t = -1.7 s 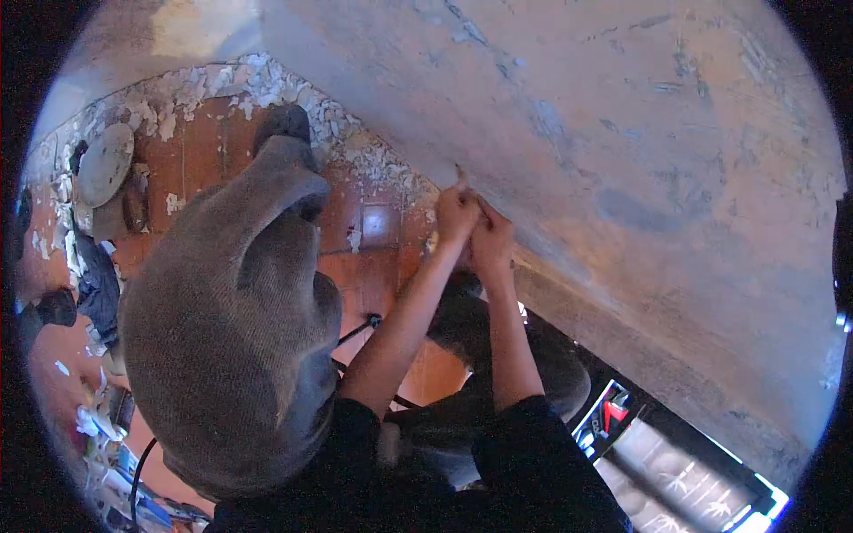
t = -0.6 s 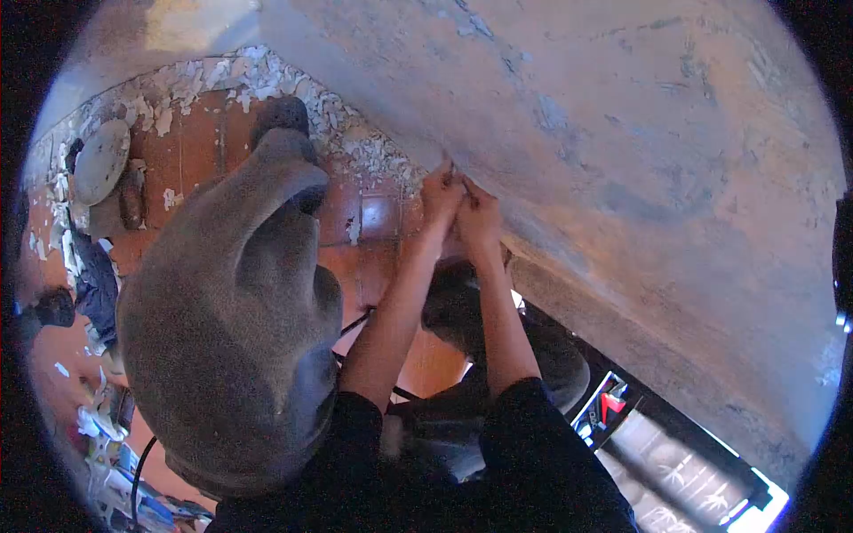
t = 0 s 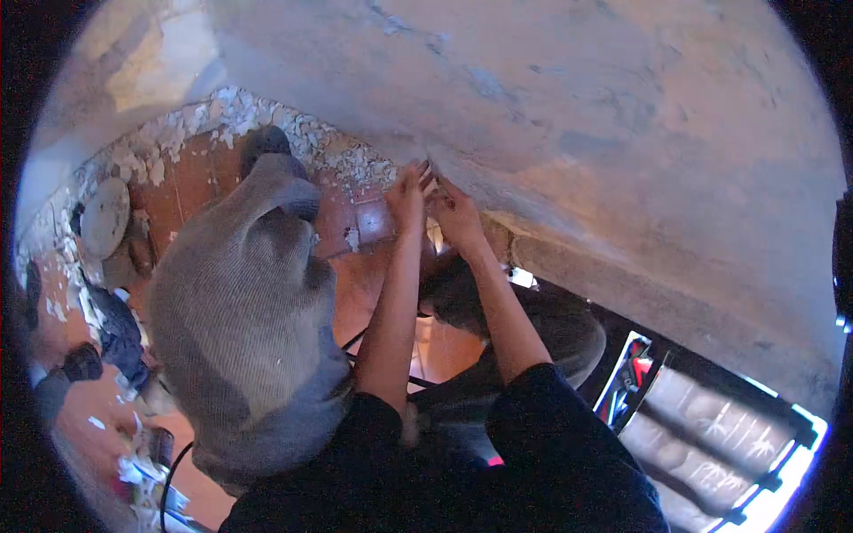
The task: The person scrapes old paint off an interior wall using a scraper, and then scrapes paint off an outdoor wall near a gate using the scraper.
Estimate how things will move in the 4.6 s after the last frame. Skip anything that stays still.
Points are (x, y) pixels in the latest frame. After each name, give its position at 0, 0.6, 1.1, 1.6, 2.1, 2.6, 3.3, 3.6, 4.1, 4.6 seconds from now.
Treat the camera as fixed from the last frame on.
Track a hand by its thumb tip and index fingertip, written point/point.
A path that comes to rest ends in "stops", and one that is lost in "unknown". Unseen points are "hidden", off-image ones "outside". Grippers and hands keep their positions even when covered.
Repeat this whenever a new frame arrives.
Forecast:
metal paint scraper with wooden handle: (432, 180) (472, 255) (478, 198) (503, 215) (495, 201) (462, 192) (479, 185) (459, 178) (459, 185) (463, 172)
left hand: (413, 169)/(415, 162) (518, 201)/(512, 177) (802, 315)/(817, 342) (772, 246)/(788, 254) (804, 241)/(818, 257) unknown
right hand: (436, 201)/(441, 180) (463, 249)/(459, 258) (479, 195)/(476, 195) (504, 217)/(501, 216) (499, 201)/(491, 195) (463, 184)/(456, 180) (475, 180)/(461, 178) (453, 173)/(442, 170) (452, 174)/(443, 167) (451, 166)/(446, 163)

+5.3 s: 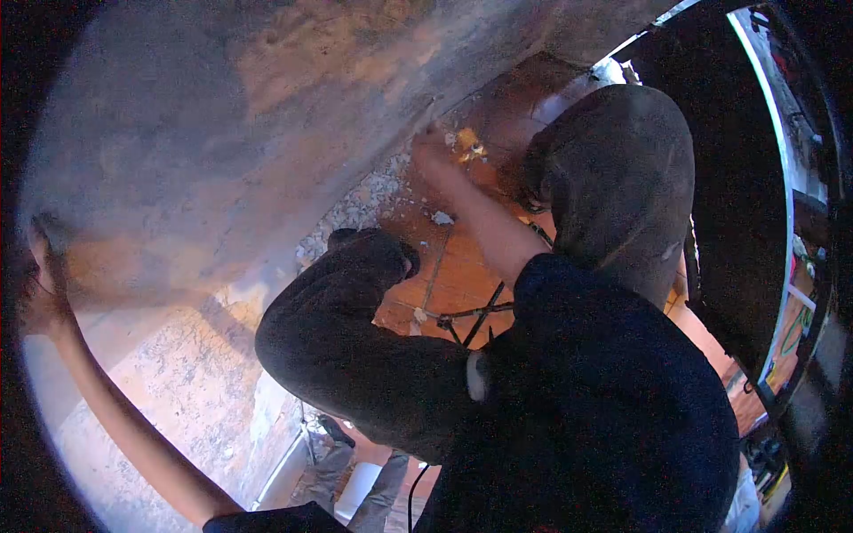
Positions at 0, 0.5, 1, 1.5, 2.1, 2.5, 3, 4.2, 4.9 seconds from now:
metal paint scraper with wooden handle: (425, 123) (406, 134) (420, 124) (435, 118) (437, 117) (421, 126) (480, 86) (418, 155) (436, 204)
right hand: (417, 133)/(413, 131) (385, 157)/(381, 157) (411, 149)/(413, 152) (407, 141)/(408, 140) (423, 130)/(424, 134) (412, 145)/(415, 155) (480, 91)/(473, 90) (413, 150)/(411, 171) (439, 208)/(441, 201)

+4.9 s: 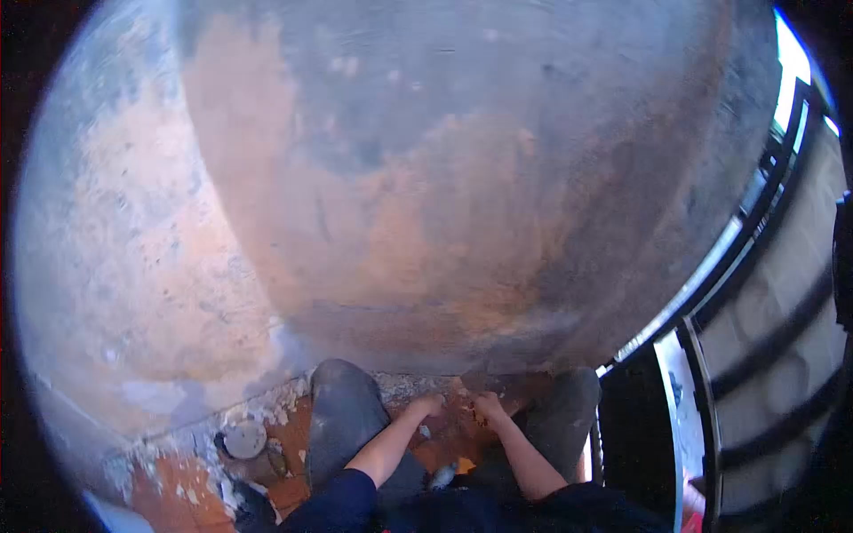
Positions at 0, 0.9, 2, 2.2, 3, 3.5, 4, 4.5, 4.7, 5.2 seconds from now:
metal paint scraper with wooden handle: (465, 393) (486, 392) (403, 278) (433, 277) (678, 356) (687, 328) (772, 283) hidden hidden hidden
left hand: (441, 413)/(439, 405) (471, 368)/(470, 373) (223, 247)/(230, 264) (269, 238)/(273, 251) (583, 286)/(565, 291) (613, 280)/(611, 290) (639, 253)/(637, 263) (696, 296)/(689, 302) (734, 319)/(721, 317) unknown
right hand: (467, 394)/(466, 395) (485, 402)/(485, 404) (399, 295)/(409, 301) (434, 298)/(431, 294) (678, 375)/(664, 369) (696, 337)/(671, 349) (785, 279)/(761, 313) unknown

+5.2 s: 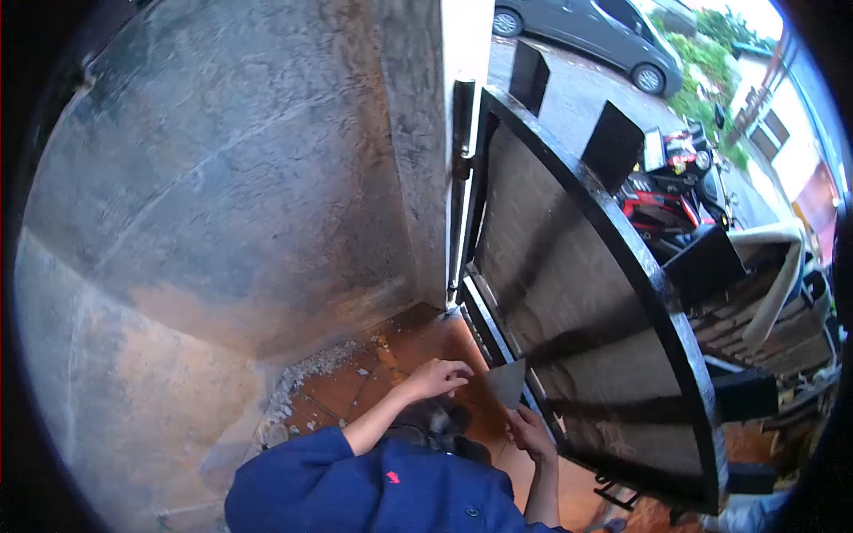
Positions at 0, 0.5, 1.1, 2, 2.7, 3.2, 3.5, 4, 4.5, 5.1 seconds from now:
metal paint scraper with wooden handle: (509, 397) (540, 468) (598, 513) (622, 525) outside outside (681, 492) (685, 449) (687, 414) (647, 415)
left hand: (463, 383)/(468, 374) (511, 409)/(518, 399) (577, 512)/(572, 500) (642, 532)/(640, 530) (655, 527)/(653, 522) (667, 497)/(667, 490) (672, 472)/(674, 462) (688, 438)/(690, 425) (705, 423)/(691, 411) (718, 514)/(719, 509)
right hand: (510, 413)/(507, 403) (533, 481)/(543, 465) (595, 522)/(595, 524) outside outside outside (679, 501)/(676, 508) (686, 455)/(681, 463) (692, 417)/(690, 428) (659, 424)/(640, 413)

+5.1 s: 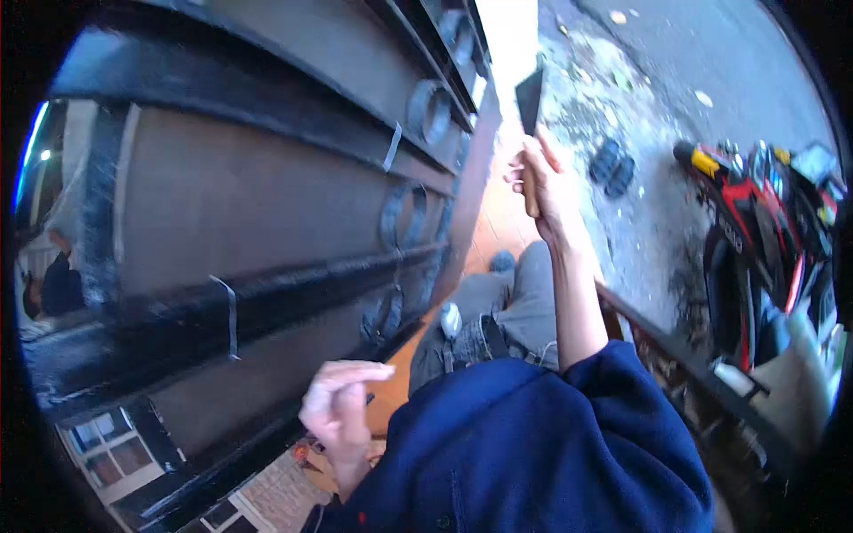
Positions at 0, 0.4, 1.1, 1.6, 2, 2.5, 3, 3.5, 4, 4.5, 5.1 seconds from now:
metal paint scraper with wooden handle: (529, 123) (609, 37) outside outside outside outside outside outside outside outside outside
left hand: (353, 377)/(369, 379) (426, 383)/(435, 369) (417, 14)/outside outside outside outside outside outside outside outside outside
right hand: (526, 146)/(532, 129) (595, 64)/(603, 42) outside outside outside outside outside outside outside outside outside

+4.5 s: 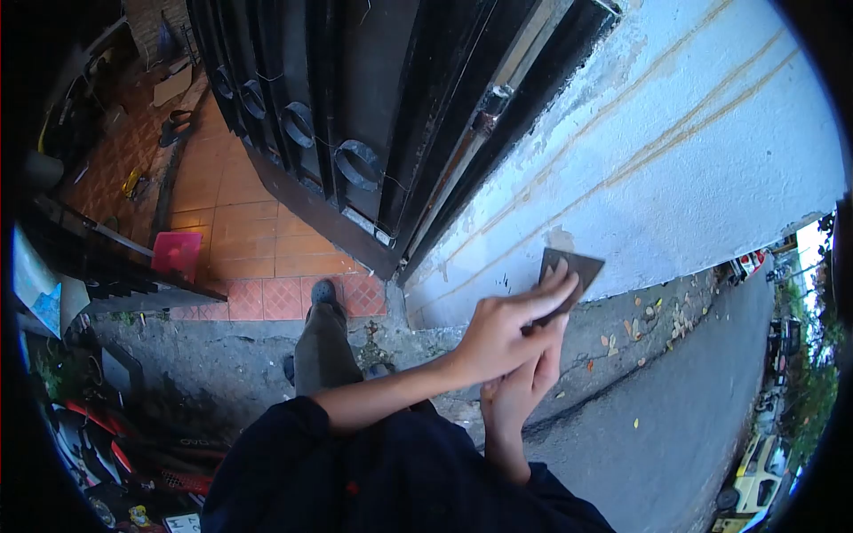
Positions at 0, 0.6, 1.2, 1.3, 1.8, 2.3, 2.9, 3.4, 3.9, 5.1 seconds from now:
metal paint scraper with wooden handle: (560, 292) (555, 294) (554, 290) (560, 294) (554, 297) (549, 280) (548, 276) (553, 263) (560, 272) (557, 251)
left hand: (557, 315)/(568, 271) (554, 334)/(549, 280) (555, 317)/(550, 283) (562, 314)/(555, 278) (562, 312)/(552, 276) (556, 301)/(547, 269) (558, 291)/(550, 259) (553, 293)/(548, 254) (560, 305)/(557, 263) (556, 284)/(557, 243)
right hand: (546, 326)/(539, 304) (543, 338)/(537, 317) (538, 338)/(550, 312) (542, 335)/(551, 308) (540, 332)/(549, 302) (532, 322)/(547, 288) (534, 313)/(545, 284) (528, 310)/(538, 280) (536, 323)/(542, 296) (525, 299)/(547, 271)

